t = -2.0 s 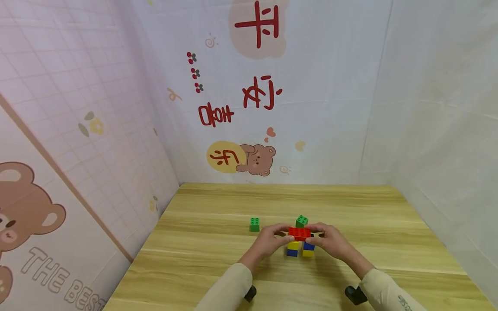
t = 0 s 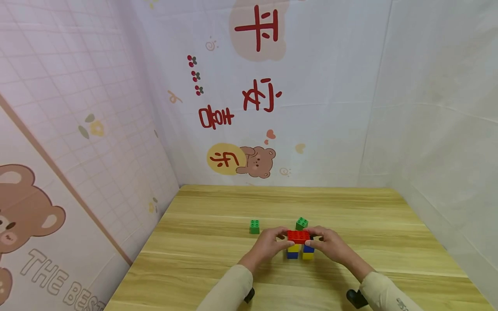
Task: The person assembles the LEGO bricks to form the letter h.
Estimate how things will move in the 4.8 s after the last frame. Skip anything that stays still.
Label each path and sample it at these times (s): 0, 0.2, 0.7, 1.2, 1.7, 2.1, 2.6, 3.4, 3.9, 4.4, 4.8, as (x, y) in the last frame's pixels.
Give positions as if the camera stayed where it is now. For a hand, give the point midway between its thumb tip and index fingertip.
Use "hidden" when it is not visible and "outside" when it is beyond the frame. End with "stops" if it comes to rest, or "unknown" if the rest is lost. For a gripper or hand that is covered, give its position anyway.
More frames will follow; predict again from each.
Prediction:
long red LEGO brick: (298, 237) (299, 238) (299, 237) (299, 237) (299, 238) (299, 237) (299, 238) (298, 238) (288, 237) (278, 236) (278, 235)
yellow-on-blue LEGO stack: (293, 251) (293, 251) (293, 251) (293, 251) (293, 251) (293, 251) (293, 251) (293, 252) (283, 251) (272, 250) (272, 249)
blue-on-yellow LEGO stack: (309, 251) (309, 251) (309, 251) (309, 251) (309, 251) (309, 251) (309, 251) (308, 253) (298, 251) (288, 250) (288, 248)
left hand: (295, 240) (295, 244) (297, 240) (296, 240) (296, 241) (297, 242) (296, 241) (295, 242) (284, 240) (274, 239) (273, 237)
right hand: (304, 239) (305, 239) (305, 239) (305, 239) (305, 240) (310, 242) (306, 241) (305, 241) (295, 240) (285, 239) (285, 237)

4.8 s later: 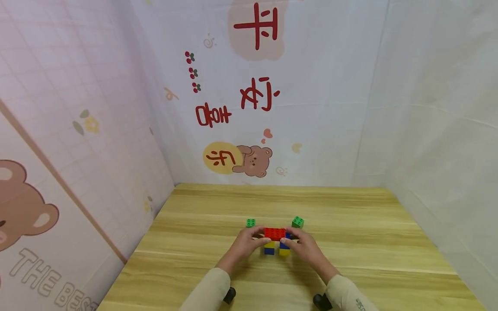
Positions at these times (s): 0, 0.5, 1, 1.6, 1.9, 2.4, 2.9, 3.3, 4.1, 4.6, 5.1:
left hand: (270, 237) (269, 239) (259, 241) (246, 233) (242, 226) (242, 217) (248, 220) (248, 223) (248, 227) (246, 223) (247, 219)

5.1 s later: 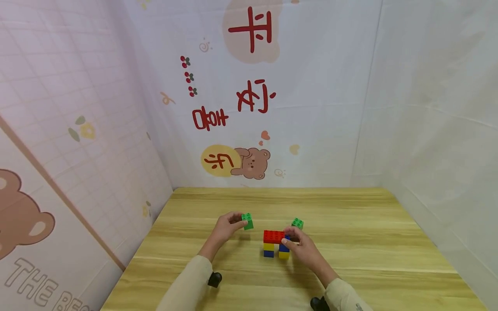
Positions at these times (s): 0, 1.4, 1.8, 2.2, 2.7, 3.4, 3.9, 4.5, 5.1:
green square LEGO brick: (247, 221) (265, 224) (267, 227) stops
left hand: (246, 220) (264, 224) (267, 227) (269, 229) (268, 229) (268, 230) (269, 228) (268, 232) (267, 234)

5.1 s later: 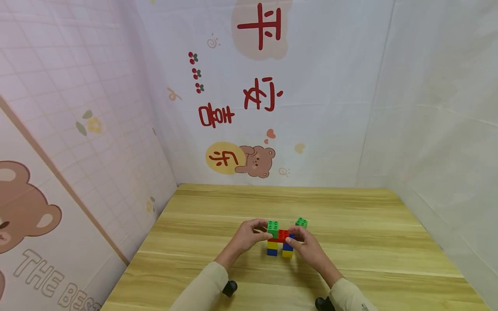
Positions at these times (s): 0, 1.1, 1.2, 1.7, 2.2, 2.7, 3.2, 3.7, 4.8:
green square LEGO brick: (301, 223) (301, 223) (301, 223) (301, 223) (301, 223) (302, 225) (302, 225) (293, 215) (275, 212)
right hand: (287, 238) (315, 223) (315, 223) (306, 223) (305, 224) (306, 227) (305, 225) (296, 213) (278, 211)

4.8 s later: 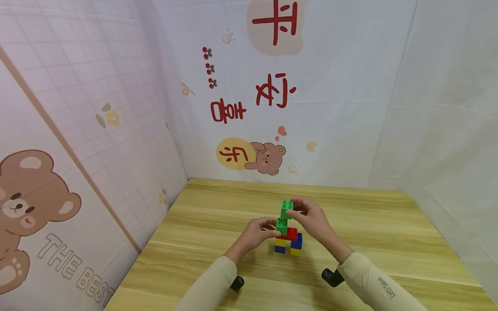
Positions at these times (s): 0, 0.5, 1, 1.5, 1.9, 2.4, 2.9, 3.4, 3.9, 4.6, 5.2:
right hand: (288, 208) (285, 215) (283, 217) (284, 219) (283, 218) (283, 218) (284, 218) (285, 218) (285, 218) (291, 218) (302, 235)

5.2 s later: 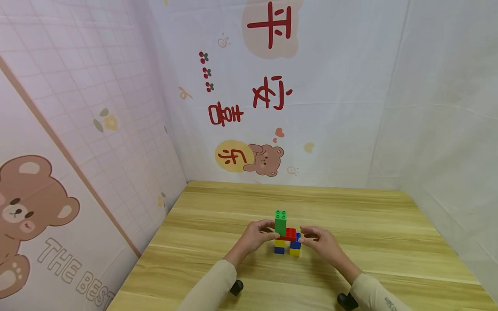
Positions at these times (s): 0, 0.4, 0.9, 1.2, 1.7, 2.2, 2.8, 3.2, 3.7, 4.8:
left hand: (279, 233) (279, 233) (276, 234) (277, 234) (276, 230) (276, 231) (277, 236) (277, 237) (277, 239) (278, 245)
right hand: (300, 235) (299, 240) (299, 240) (299, 240) (298, 237) (297, 240) (297, 244) (297, 245) stops

